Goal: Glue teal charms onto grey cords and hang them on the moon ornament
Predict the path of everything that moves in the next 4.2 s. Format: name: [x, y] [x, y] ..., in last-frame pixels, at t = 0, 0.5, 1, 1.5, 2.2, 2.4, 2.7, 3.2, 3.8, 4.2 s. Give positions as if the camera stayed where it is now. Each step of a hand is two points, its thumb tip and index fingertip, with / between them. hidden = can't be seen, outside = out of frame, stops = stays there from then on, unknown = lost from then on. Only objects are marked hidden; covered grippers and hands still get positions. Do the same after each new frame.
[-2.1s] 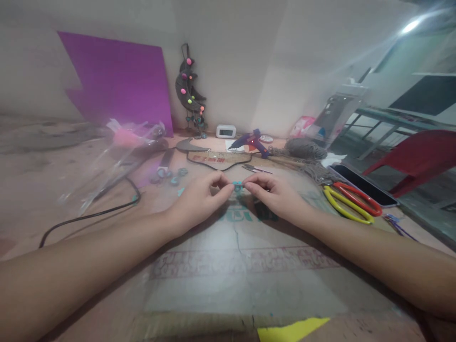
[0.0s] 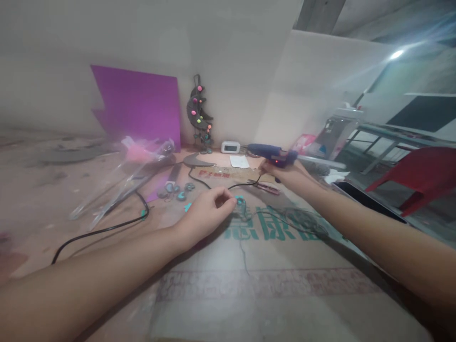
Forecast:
blue hot glue gun: [271, 154] [285, 207] [278, 211] stops
right hand: [263, 164]/[261, 166] [274, 214]/[274, 215] [266, 216]/[271, 217] [267, 214]/[272, 217] stops

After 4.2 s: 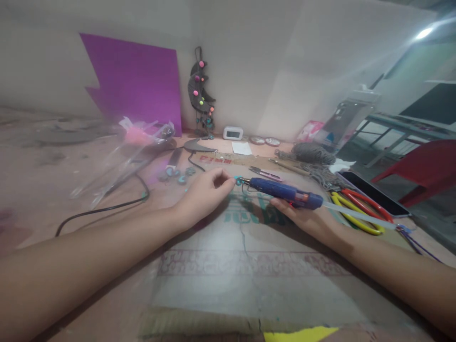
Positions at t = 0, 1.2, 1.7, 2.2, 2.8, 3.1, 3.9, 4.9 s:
teal charm on grey cord: [238, 181] [238, 180] [240, 183] [241, 182] [243, 184] [243, 184] [246, 187] [246, 183]
blue hot glue gun: [282, 192] [312, 156] [256, 134] [256, 140] stops
left hand: [234, 181]/[231, 189] [234, 180]/[231, 189] [236, 182]/[231, 189] [236, 182]/[233, 189] [239, 185]/[235, 192] [238, 185]/[235, 192] [243, 189]/[239, 193] [231, 172]/[233, 183]
right hand: [269, 198]/[272, 201] [292, 167]/[283, 173] [255, 143]/[256, 141] [267, 146]/[268, 145] [253, 179]/[244, 174] [247, 188]/[241, 179] [247, 188]/[249, 193] [248, 186]/[251, 193]

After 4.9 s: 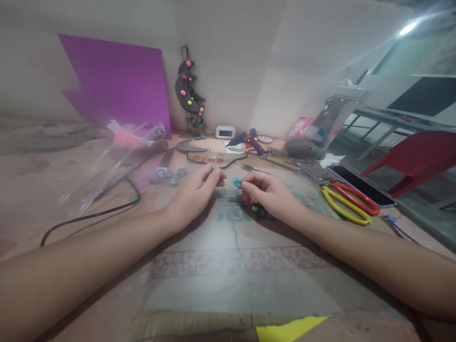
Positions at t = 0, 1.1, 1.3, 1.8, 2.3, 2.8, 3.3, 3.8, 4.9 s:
teal charm on grey cord: [237, 181] [235, 182] [233, 181] [234, 182] [232, 178] stops
pink thread snips: [256, 169] [256, 169] [256, 169] [255, 171] [260, 159] [252, 170] [249, 176] stops
left hand: [221, 171]/[225, 182] [231, 184]/[228, 193] [228, 182]/[227, 190] [229, 182]/[227, 190] [226, 179]/[225, 186] stops
right hand: [239, 185]/[243, 191] [242, 182]/[242, 195] [255, 167]/[248, 170] [259, 174]/[253, 167] [265, 165]/[255, 161] [258, 174]/[246, 161] [258, 180]/[243, 166] stops

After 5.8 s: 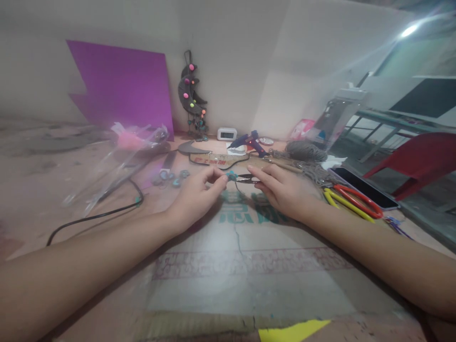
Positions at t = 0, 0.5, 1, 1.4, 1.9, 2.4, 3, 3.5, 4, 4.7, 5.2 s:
teal charm on grey cord: [232, 175] [232, 176] [233, 177] [232, 178] [233, 179] [227, 171] [226, 171] [228, 171] [218, 164] [228, 173] [224, 167]
pink thread snips: [250, 178] [251, 177] [250, 178] [250, 179] [248, 180] [259, 162] [244, 186] [242, 186] [244, 191] [239, 194] [235, 198]
left hand: [226, 178]/[224, 186] [225, 178]/[224, 187] [226, 179]/[224, 188] [226, 180]/[224, 189] [229, 181]/[226, 191] [222, 174]/[221, 182] [221, 174]/[220, 182] [221, 173]/[220, 182] [216, 165]/[216, 173] [225, 173]/[226, 179] [223, 170]/[223, 176]
right hand: [258, 184]/[245, 169] [258, 183]/[246, 167] [258, 184]/[245, 169] [258, 185]/[244, 170] [257, 186]/[245, 171] [265, 169]/[257, 158] [251, 187]/[242, 189] [246, 190]/[235, 181] [248, 195]/[244, 189] [242, 199]/[233, 188] [240, 202]/[234, 194]

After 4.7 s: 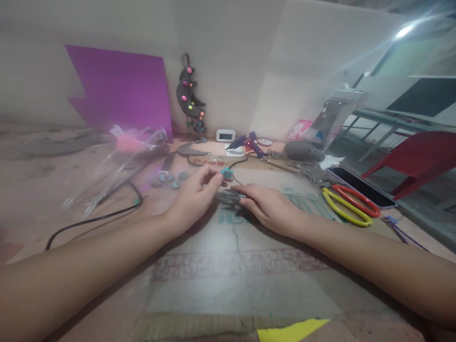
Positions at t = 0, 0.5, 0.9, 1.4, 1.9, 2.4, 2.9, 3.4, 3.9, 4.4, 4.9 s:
teal charm on grey cord: [227, 174] [223, 168] [226, 172] [230, 176] [230, 176] [235, 184] [230, 178] [233, 181] stops
pink thread snips: [238, 195] [234, 199] [241, 198] [255, 174] [254, 181] [253, 177] [251, 183] stops
right hand: [241, 199]/[231, 189] [238, 203]/[233, 195] [243, 205]/[234, 195] [255, 180]/[252, 168] [254, 189]/[250, 175] [253, 183]/[250, 171] [251, 191]/[247, 179] stops

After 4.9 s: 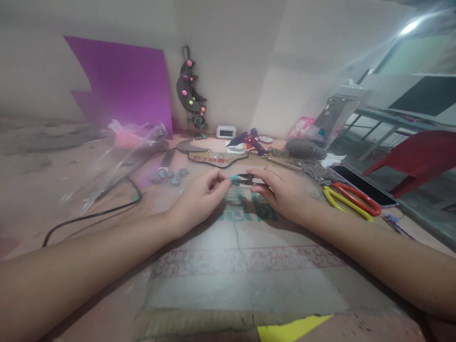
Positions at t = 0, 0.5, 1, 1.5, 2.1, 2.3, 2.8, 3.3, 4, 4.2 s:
teal charm on grey cord: [234, 179] [236, 181] [239, 184] [240, 187] [240, 186] [240, 185] [240, 186] [240, 188] [240, 195] [236, 187]
left hand: [229, 182]/[227, 189] [230, 183]/[227, 190] [234, 188]/[231, 194] [236, 186]/[232, 195] [238, 192]/[235, 196] [235, 188]/[233, 195] [217, 166]/[220, 176] [238, 192]/[241, 186] [235, 192]/[231, 199] [232, 183]/[229, 190]
right hand: [252, 188]/[248, 175] [255, 171]/[250, 169] [245, 188]/[246, 196] [244, 191]/[246, 199] [246, 188]/[249, 196] [246, 188]/[248, 196] [246, 188]/[249, 196] [245, 189]/[248, 198] [242, 187]/[243, 197] [241, 190]/[242, 198]

